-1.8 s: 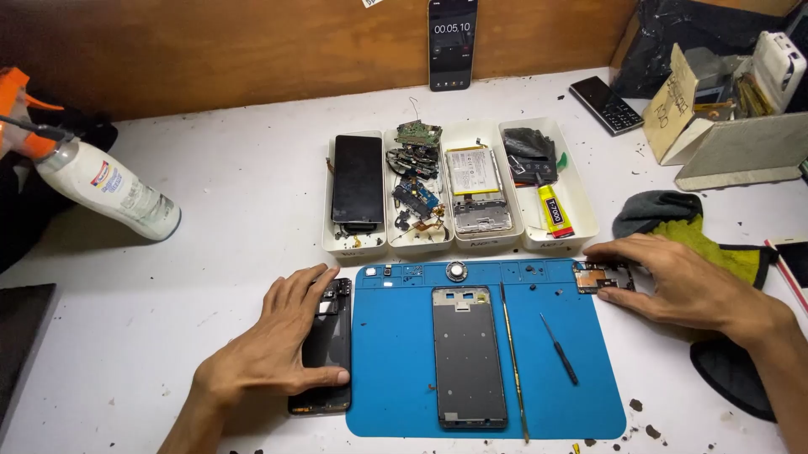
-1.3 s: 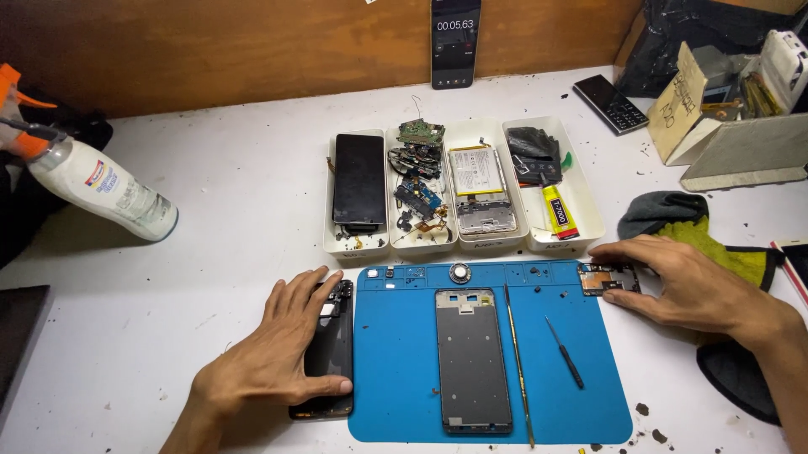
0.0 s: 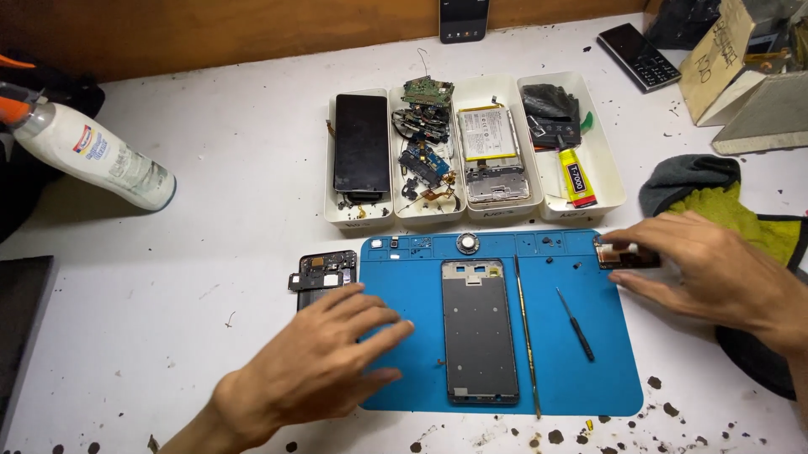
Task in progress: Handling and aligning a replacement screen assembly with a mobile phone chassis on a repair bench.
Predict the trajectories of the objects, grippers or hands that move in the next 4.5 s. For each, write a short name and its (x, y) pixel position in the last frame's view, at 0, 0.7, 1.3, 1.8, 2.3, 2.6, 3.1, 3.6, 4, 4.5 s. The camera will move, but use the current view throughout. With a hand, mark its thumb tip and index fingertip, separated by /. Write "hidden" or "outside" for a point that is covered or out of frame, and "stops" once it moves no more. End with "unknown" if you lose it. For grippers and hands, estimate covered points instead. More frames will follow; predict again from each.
left hand: (400, 378)/(410, 332) (452, 408)/(457, 342) (453, 404)/(451, 348) (380, 314)/(384, 300) (318, 299)/(322, 265) (318, 292)/(322, 266) (319, 293)/(325, 267) (319, 262)/(319, 241) (345, 202)/(348, 174) (336, 169)/(350, 159)
right hand: (624, 289)/(607, 239) (576, 360)/(555, 312) (588, 375)/(563, 322) (587, 376)/(564, 321) (580, 372)/(557, 318) (588, 352)/(567, 312) (581, 311)/(578, 290) (579, 312)/(576, 289) (580, 314)/(577, 295) (582, 315)/(571, 293)

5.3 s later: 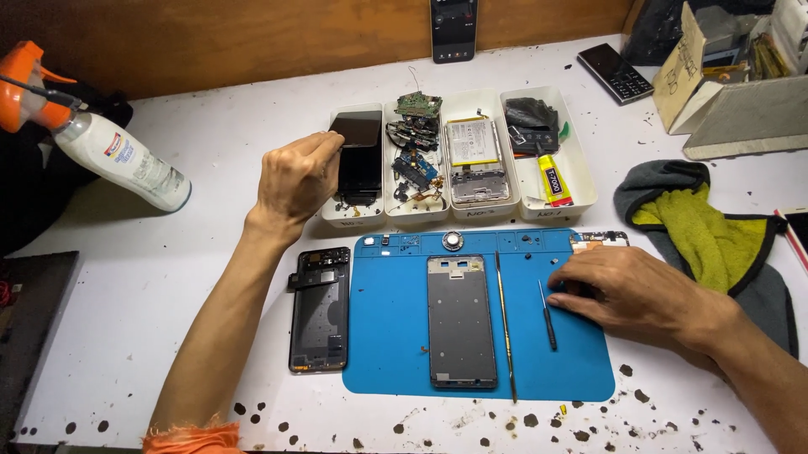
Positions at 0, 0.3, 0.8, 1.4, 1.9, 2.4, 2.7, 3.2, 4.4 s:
replacement screen with orange flex cable: (353, 130) (344, 112) (289, 158) (409, 267) (395, 310) (396, 321) (394, 324) (430, 322) (416, 328)
gray phone chassis frame: (461, 322) (461, 322) (461, 322) (461, 322) (461, 322) (462, 321) (476, 320) (513, 299) (488, 295)
left hand: (330, 143)/(336, 152) (311, 125)/(324, 138) (243, 164)/(240, 155) (379, 238)/(387, 201) (373, 262)/(389, 242) (375, 272)/(387, 256) (375, 276)/(394, 254) (420, 272)/(430, 253) (420, 383)/(433, 374)
right hand: (555, 309)/(546, 287) (555, 310)/(546, 287) (532, 310)/(521, 266) (452, 313)/(445, 297) (489, 398)/(463, 250) (482, 409)/(448, 258) (495, 404)/(464, 253) (540, 395)/(523, 228) (512, 403)/(499, 217)

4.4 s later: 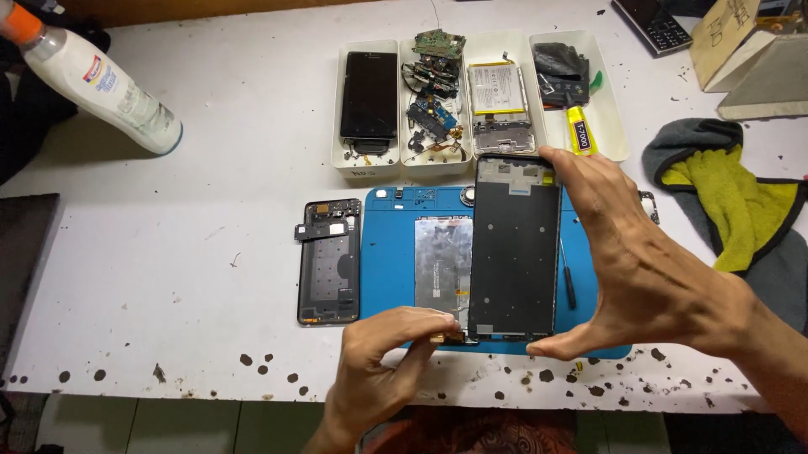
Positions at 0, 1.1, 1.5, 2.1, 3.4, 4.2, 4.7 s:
gray phone chassis frame: (514, 247) (476, 231) (478, 230) (491, 242) (517, 181) (480, 188) (412, 187)
left hand: (442, 334)/(456, 325) (444, 330)/(447, 323) (440, 317)/(438, 300) (423, 331)/(414, 237) (439, 237)/(446, 216) (421, 217)/(453, 192) (403, 232)/(408, 199)
right hand: (535, 356)/(547, 155) (519, 348)/(519, 130) (517, 345)/(517, 133) (519, 350)/(508, 144) (542, 234)/(517, 183) (486, 196)/(475, 194) (462, 332)/(448, 298)

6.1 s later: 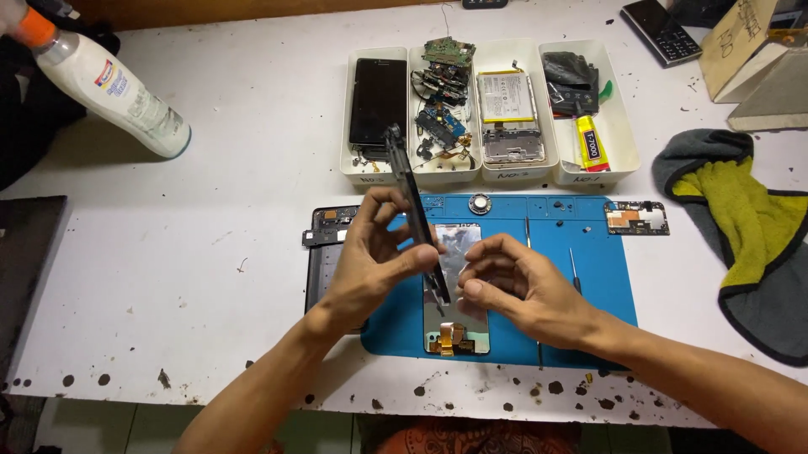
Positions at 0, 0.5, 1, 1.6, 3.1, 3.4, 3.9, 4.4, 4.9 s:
replacement screen with orange flex cable: (457, 289) (457, 289) (460, 334) (463, 336) (456, 335) stops
gray phone chassis frame: (418, 218) (417, 206) (446, 225) (455, 235) (460, 239) stops
left hand: (435, 258)/(412, 209) (408, 250)/(406, 194) (445, 274)/(433, 216) (456, 280)/(446, 221) (458, 283)/(452, 223) (458, 282)/(450, 224) (459, 282)/(451, 225) (461, 286)/(453, 228) (460, 286)/(455, 256)
right hand: (468, 287)/(462, 256) (458, 331)/(444, 316) (470, 303)/(449, 282) (469, 310)/(464, 289) (475, 307)/(465, 286) (472, 306)/(467, 297) (476, 307)/(470, 302) (470, 302)/(469, 285) (471, 316)/(480, 271)

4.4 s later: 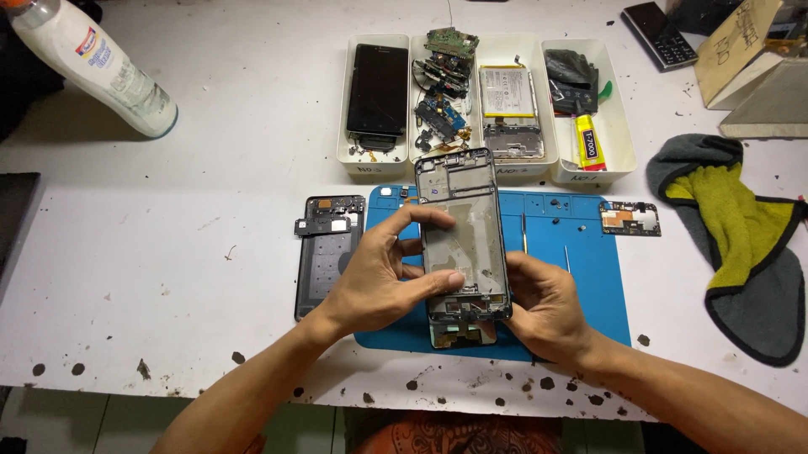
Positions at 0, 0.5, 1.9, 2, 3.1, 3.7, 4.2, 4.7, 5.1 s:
replacement screen with orange flex cable: (463, 333) (462, 334) (466, 324) (466, 325) (465, 333) (455, 295) (441, 283) (432, 268) (430, 272)
gray phone chassis frame: (463, 233) (463, 238) (471, 229) (470, 231) (458, 263) (460, 273) stops
left hand: (461, 281)/(455, 222) (460, 281)/(455, 250) (468, 302)/(469, 271) (471, 296)/(470, 274) (462, 278)/(452, 267) (457, 278)/(454, 268) (463, 295)/(462, 288) (441, 339)/(442, 294) (451, 349)/(444, 316)
right hand: (468, 298)/(468, 280) (468, 312)/(478, 267) (501, 296)/(497, 227) (499, 297)/(495, 229) (484, 311)/(475, 241) (489, 317)/(480, 236) (486, 330)/(471, 292) (469, 317)/(466, 305) (470, 316)/(471, 308)

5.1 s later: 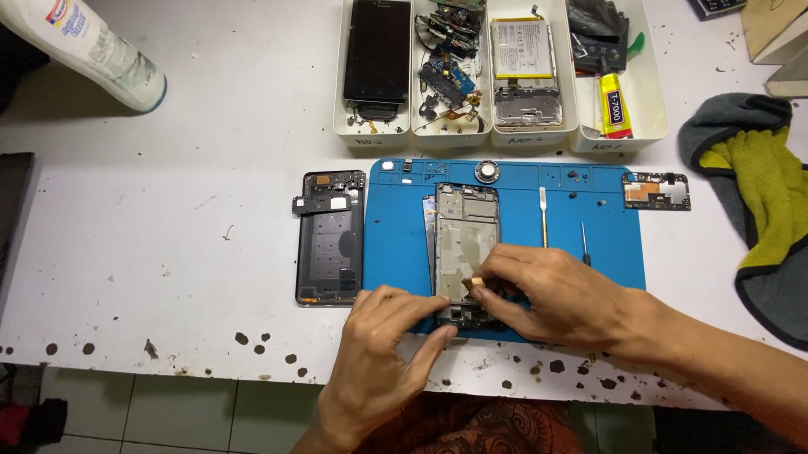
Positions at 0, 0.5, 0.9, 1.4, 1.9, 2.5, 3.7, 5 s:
replacement screen with orange flex cable: (432, 252) (461, 268) (465, 273) (458, 265) (465, 266) stops
left hand: (454, 333)/(447, 298) (455, 337)/(448, 310) (460, 336)/(450, 314) (453, 332)/(445, 307) (450, 331)/(445, 305) (442, 342)/(445, 297) (410, 308)/(408, 254) (447, 259)/(450, 198)
right hand: (475, 298)/(476, 289) (473, 298)/(470, 286) (479, 298)/(470, 282) (479, 300)/(469, 273) (491, 304)/(474, 256) (518, 312)/(491, 260) (584, 304)/(573, 234) (494, 296)/(490, 250)

